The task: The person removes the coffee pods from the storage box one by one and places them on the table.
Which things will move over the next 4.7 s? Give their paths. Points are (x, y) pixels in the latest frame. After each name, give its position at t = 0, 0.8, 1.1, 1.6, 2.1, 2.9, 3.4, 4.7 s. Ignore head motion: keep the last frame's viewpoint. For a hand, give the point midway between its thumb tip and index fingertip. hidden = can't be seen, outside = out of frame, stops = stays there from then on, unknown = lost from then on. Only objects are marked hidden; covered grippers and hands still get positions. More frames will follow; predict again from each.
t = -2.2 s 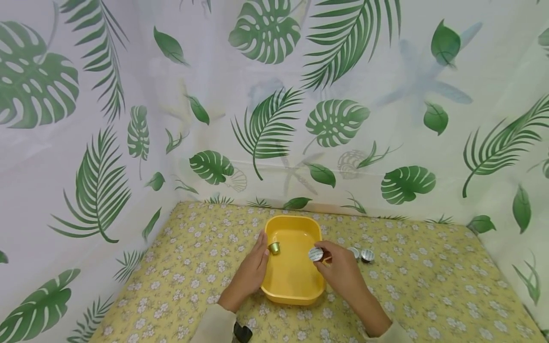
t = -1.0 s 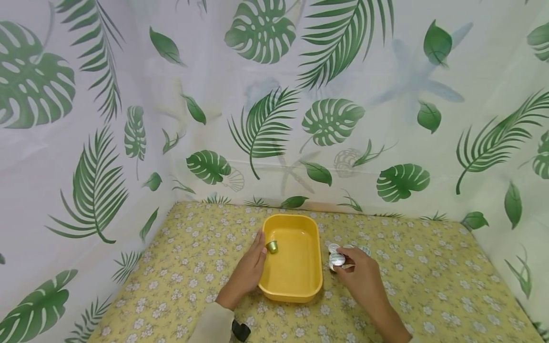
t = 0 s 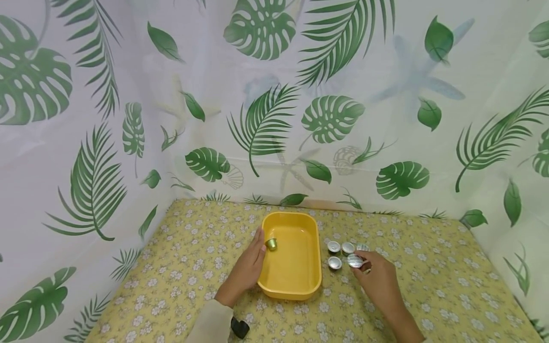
right hand: (355, 253) (354, 258) (351, 259) (350, 260) (349, 258) (356, 259) (351, 256) (314, 221)

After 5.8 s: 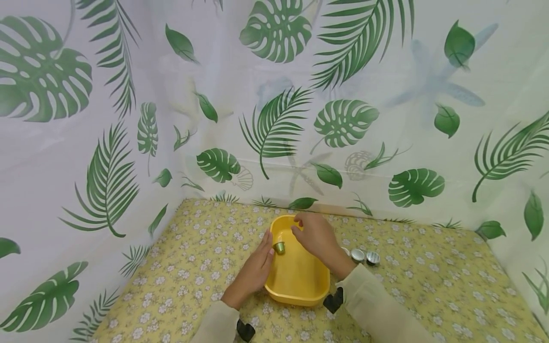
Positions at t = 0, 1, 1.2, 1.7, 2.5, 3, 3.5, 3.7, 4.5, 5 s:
green-gold coffee pod: (280, 248) (280, 248) (280, 248) (280, 248) (281, 247) hidden hidden hidden hidden (293, 235)
right hand: (299, 221) (293, 223) (292, 222) (287, 227) (286, 237) (289, 239) (292, 240) (293, 239) (296, 231) (299, 231)

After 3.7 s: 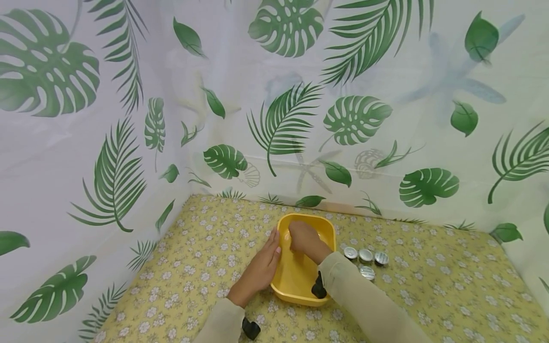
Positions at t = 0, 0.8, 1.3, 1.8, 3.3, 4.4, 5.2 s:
green-gold coffee pod: hidden hidden (300, 234) (305, 236) (329, 250) (342, 260) (357, 262)
right hand: (299, 237) (302, 229) (306, 230) (309, 232) (328, 244) (340, 252) (354, 253)

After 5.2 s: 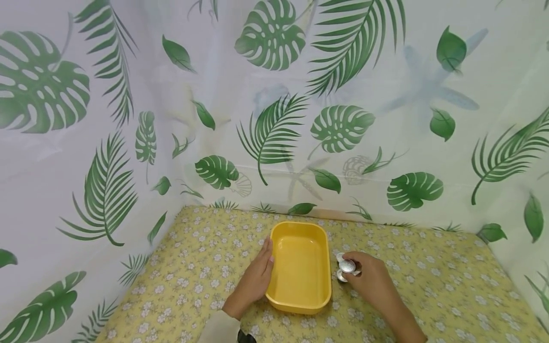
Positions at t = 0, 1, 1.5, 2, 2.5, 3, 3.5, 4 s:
green-gold coffee pod: (347, 266) (370, 270) (378, 275) (380, 278) stops
right hand: (346, 257) (366, 261) (373, 267) (374, 271) stops

